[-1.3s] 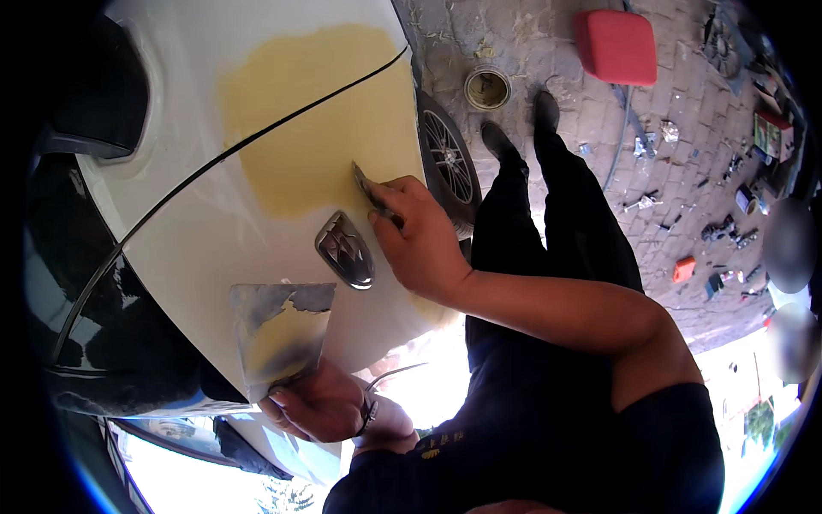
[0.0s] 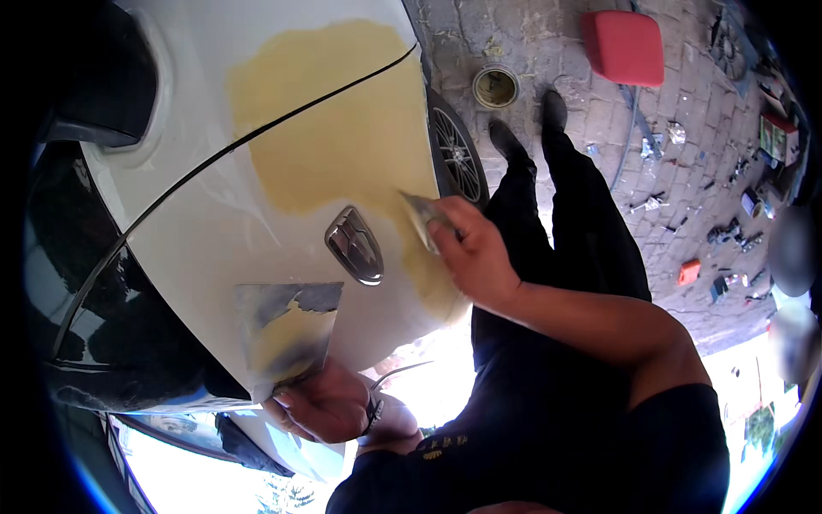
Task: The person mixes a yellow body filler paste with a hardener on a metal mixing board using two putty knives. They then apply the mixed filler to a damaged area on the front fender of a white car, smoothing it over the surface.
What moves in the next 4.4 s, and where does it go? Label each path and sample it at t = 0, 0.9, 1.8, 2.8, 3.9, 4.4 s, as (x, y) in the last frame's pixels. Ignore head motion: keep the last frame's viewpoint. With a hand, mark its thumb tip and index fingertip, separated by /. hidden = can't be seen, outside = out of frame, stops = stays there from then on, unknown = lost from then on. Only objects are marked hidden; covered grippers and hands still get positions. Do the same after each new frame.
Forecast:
wide metal putty blade with yellow filler: (288, 334) (286, 338) (271, 346) (241, 338) (529, 386) (505, 375)
small metal putty spreader: (425, 220) (392, 201) (410, 227) (435, 249) (564, 382) (545, 354)
left hand: (284, 398)/(250, 371) (274, 394)/(242, 361) (271, 407)/(236, 374) (268, 416)/(228, 380) (504, 398)/(507, 384) (480, 385)/(489, 369)
right hand: (431, 227)/(419, 203) (402, 227)/(395, 203) (412, 254)/(410, 222) (430, 270)/(429, 243) (584, 376)/(572, 377) (551, 346)/(546, 342)

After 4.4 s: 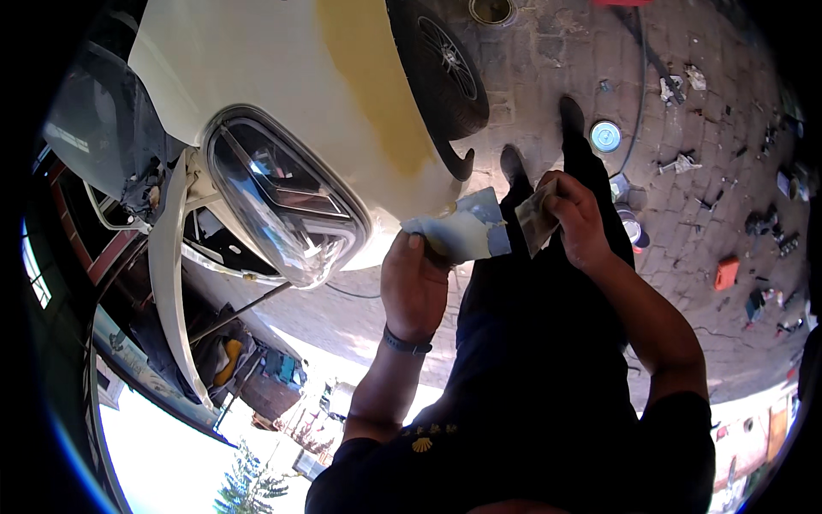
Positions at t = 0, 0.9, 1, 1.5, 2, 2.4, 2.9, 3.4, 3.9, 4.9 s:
wide metal putty blade with yellow filler: (460, 231) (380, 241) (318, 238) (279, 213) (276, 210) (280, 210) (277, 207) (339, 222) (540, 189) (621, 232)
small metal putty spreader: (537, 218) (460, 154) (449, 146) (421, 148) (431, 119) (384, 159) (417, 98) (494, 180) (628, 253) (621, 233)
left hand: (413, 239)/(431, 212) (337, 262)/(346, 249) (276, 262)/(283, 241) (239, 244)/(243, 223) (236, 243)/(242, 222) (239, 242)/(245, 220) (238, 241)/(242, 216) (297, 228)/(290, 207) (492, 188)/(504, 172) (564, 178)/(559, 174)
right hand: (545, 200)/(536, 195) (473, 141)/(466, 133) (460, 139)/(456, 135) (426, 164)/(420, 145) (436, 123)/(434, 116) (389, 177)/(385, 155) (418, 109)/(413, 99) (481, 182)/(468, 161) (605, 239)/(601, 222) (615, 236)/(616, 233)

